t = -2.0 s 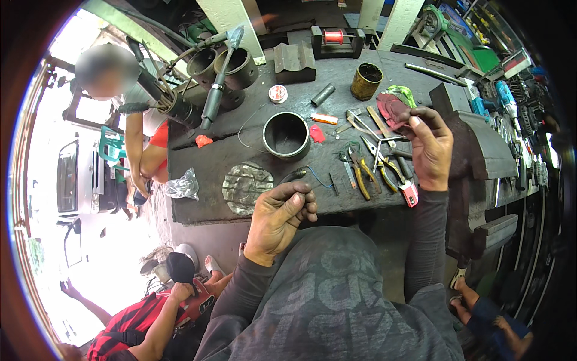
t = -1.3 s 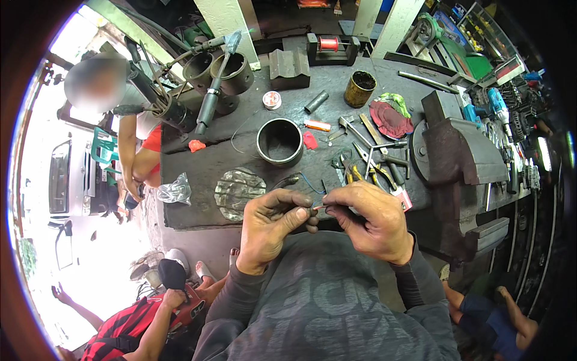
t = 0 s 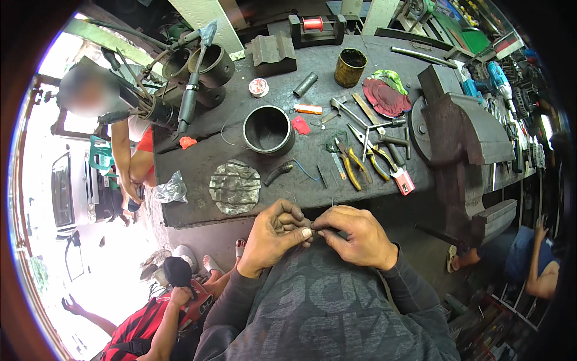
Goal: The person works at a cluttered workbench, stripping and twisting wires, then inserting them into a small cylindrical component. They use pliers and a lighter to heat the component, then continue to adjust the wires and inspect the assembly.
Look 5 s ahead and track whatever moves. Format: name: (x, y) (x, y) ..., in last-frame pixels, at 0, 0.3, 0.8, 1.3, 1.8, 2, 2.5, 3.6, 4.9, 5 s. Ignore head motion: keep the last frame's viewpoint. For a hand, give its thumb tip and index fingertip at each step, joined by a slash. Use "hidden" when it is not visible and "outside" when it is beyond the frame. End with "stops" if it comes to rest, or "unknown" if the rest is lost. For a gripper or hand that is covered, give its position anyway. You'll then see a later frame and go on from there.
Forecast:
thin pink wire: (323, 226) (326, 224) (325, 220) (329, 215) (335, 211) (344, 208) (341, 209) (343, 212) (355, 211) (357, 209)
short black hose with brass fitting: (278, 171) (278, 171) (278, 171) (283, 168) (285, 170) (290, 179) (297, 210) (320, 217) stops
left hand: (308, 230)/(300, 218) (312, 226)/(306, 211) (315, 223)/(312, 206) (281, 180)/(278, 165) (282, 177)/(281, 163) (290, 189)/(288, 172) (305, 216)/(303, 197) (309, 229)/(312, 207) (304, 225)/(310, 206) (302, 225)/(307, 206)
right hand: (325, 237)/(316, 224) (328, 232)/(320, 222) (329, 227)/(325, 216) (334, 219)/(332, 212) (343, 216)/(341, 209) (349, 215)/(346, 207) (348, 216)/(344, 207) (350, 219)/(347, 210) (344, 249)/(340, 247) (346, 247)/(343, 243)

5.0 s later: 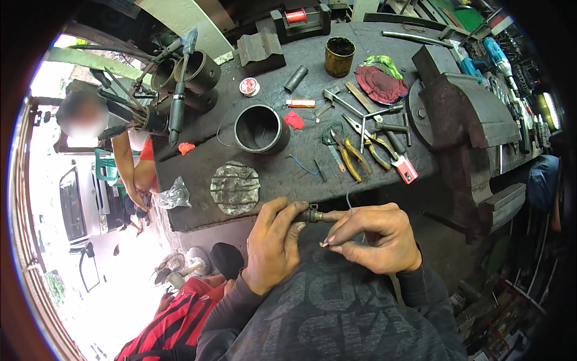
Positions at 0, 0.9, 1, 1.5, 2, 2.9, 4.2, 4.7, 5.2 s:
thin pink wire: (349, 205) (364, 226) (364, 228) (336, 206) (342, 206) (339, 206) (356, 234) stops
short black hose with brass fitting: (307, 216) (281, 174) stops
left hand: (297, 223)/(300, 204) (291, 180)/(288, 169) (304, 194)/(303, 180) (326, 213)/(327, 199) (320, 210)/(319, 192) (323, 212)/(317, 196) (333, 223)/(327, 205) (330, 220)/(327, 198) (280, 183)/(273, 167)
right hand: (339, 244)/(335, 241) (345, 214)/(349, 202) (345, 214)/(349, 202) (339, 214)/(339, 203) (341, 211)/(339, 175) (341, 212)/(338, 180) (340, 217)/(339, 202) (341, 214)/(341, 202) (340, 208)/(340, 200)

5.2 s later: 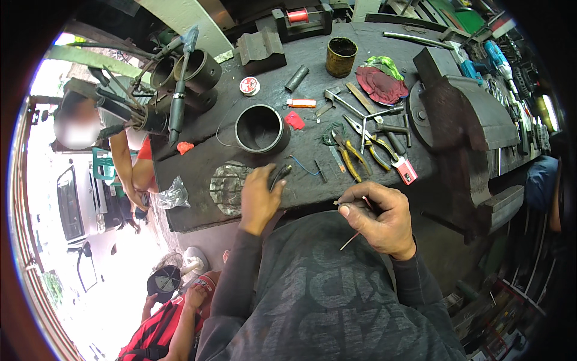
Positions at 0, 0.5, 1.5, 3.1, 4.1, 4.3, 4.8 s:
short black hose with brass fitting: (279, 174) (294, 178) (305, 199) (306, 196) (302, 205) stops
left hand: (280, 183)/(274, 167) (300, 191)/(296, 166) (307, 208)/(286, 174) (310, 206)/(290, 173) (312, 214)/(289, 179) stops
right hand: (343, 209)/(343, 201) (356, 211)/(356, 203) (347, 208)/(348, 198) (340, 207)/(340, 197) (341, 216)/(342, 205) stops

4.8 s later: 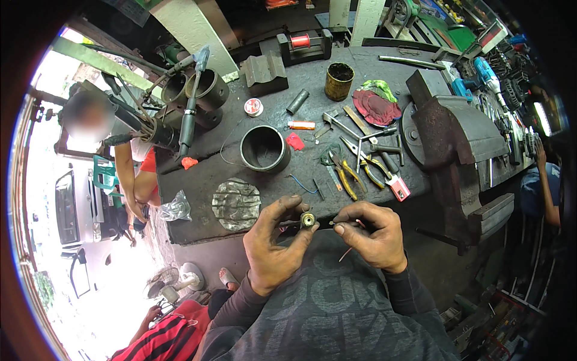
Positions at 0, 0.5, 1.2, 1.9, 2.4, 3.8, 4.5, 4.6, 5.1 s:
thin pink wire: (351, 248) (349, 248) (348, 195) (321, 205) (346, 207) (338, 205) (335, 205) (332, 205) (328, 202)
short black hose with brass fitting: (305, 220) (304, 218) (283, 196) (298, 208) (294, 195) (286, 193) (284, 196) (282, 199) (277, 188)
left hand: (312, 228)/(294, 196) (312, 229)/(293, 196) (288, 202)/(281, 185) (307, 201)/(309, 197) (303, 193)/(300, 188) (292, 201)/(284, 183) (291, 205)/(282, 187) (290, 204)/(280, 187) (283, 196)/(273, 181)
right hand: (338, 230)/(339, 220) (336, 231)/(336, 221) (340, 197)/(342, 191) (314, 207)/(316, 199) (336, 210)/(338, 197) (335, 207)/(332, 198) stops

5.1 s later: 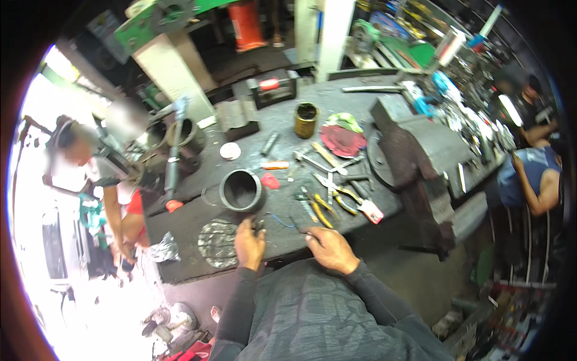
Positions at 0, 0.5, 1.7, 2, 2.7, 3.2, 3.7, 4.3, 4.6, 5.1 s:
thin pink wire: (307, 234) (309, 225) (302, 195) (303, 195) (268, 228) stops
large soldering iron with dark handle: (175, 152) (175, 152) (175, 152) (175, 152) (175, 152) (204, 135) (241, 117) (246, 119) (336, 103) (323, 110)
left hand: (264, 232)/(253, 219) (209, 217)/(202, 213) (244, 237)/(239, 229) (231, 244)/(227, 236) (234, 239)/(220, 228) (233, 240)/(225, 235) (233, 241)/(223, 241) stops
right hand: (309, 238)/(305, 232) (310, 227)/(308, 223) (302, 195)/(312, 193) (304, 193)/(313, 191) (223, 188)/(228, 191) (211, 160)/(217, 156) (253, 140)/(264, 135) (262, 136)/(273, 130) (352, 107)/(356, 101) (332, 108)/(333, 104)

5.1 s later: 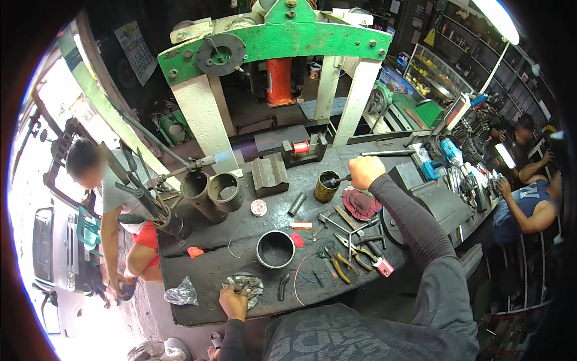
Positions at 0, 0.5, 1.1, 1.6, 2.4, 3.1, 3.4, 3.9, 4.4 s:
large soldering iron with dark handle: (350, 178) (345, 179) (355, 184) (249, 191) (225, 201) stops
left hand: (248, 291)/(240, 292) (249, 291)/(241, 292) (250, 290)/(242, 291) (254, 288)/(244, 288) (251, 288)/(243, 287) (245, 289)/(241, 288) (247, 289)/(241, 288) (241, 284)/(231, 279) (239, 283)/(231, 276)
right hand: (357, 177)/(358, 172) (350, 182)/(356, 170) (373, 199)/(370, 191) (254, 216)/(258, 208) (222, 215)/(224, 215) (260, 286)/(261, 275) (254, 279)/(262, 278) (290, 290)/(289, 283) (451, 255)/(455, 251)

